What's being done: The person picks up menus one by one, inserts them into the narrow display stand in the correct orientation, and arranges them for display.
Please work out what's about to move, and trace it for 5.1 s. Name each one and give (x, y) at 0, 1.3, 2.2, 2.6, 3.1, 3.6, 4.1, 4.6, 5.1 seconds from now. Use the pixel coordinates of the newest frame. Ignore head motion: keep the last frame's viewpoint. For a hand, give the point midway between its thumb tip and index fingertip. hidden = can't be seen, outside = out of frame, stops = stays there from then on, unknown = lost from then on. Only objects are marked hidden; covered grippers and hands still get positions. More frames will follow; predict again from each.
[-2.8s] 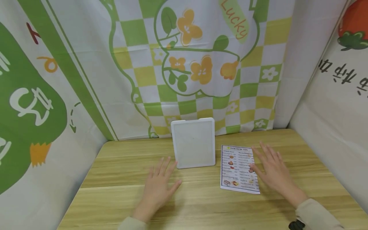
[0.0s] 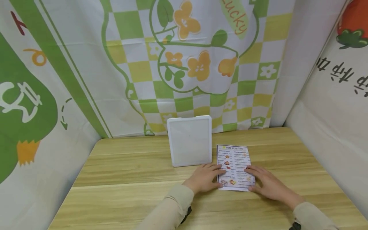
printed dim sum menu sheet: (235, 167) (235, 167) (240, 162) (242, 159) (242, 151) (233, 145) (216, 137) (204, 127) (197, 115)
left hand: (218, 176) (218, 173) (216, 166) (217, 163) (216, 156) (207, 153) (192, 149) (182, 141) (174, 130)
right hand: (239, 176) (245, 170) (250, 165) (252, 165) (253, 160) (244, 152) (229, 143) (219, 132) (212, 120)

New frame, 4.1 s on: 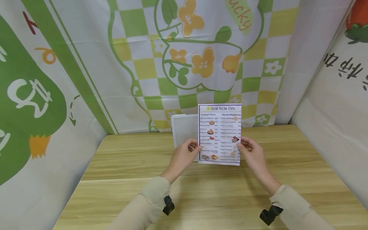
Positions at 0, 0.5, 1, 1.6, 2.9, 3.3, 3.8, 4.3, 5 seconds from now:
printed dim sum menu sheet: (220, 134) (208, 124) (201, 112) (196, 98) (187, 87) (190, 93) (190, 101) (193, 107) (194, 117)
left hand: (195, 145) (186, 138) (178, 126) (173, 111) (167, 104) (169, 108) (169, 108) (170, 109) (171, 112)
right hand: (233, 140) (222, 128) (215, 117) (211, 103) (202, 91) (204, 99) (203, 105) stops

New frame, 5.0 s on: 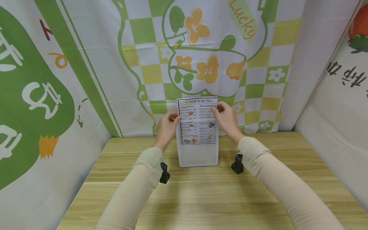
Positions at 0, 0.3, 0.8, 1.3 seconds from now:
printed dim sum menu sheet: (198, 121) (197, 124) (198, 131) (198, 137)

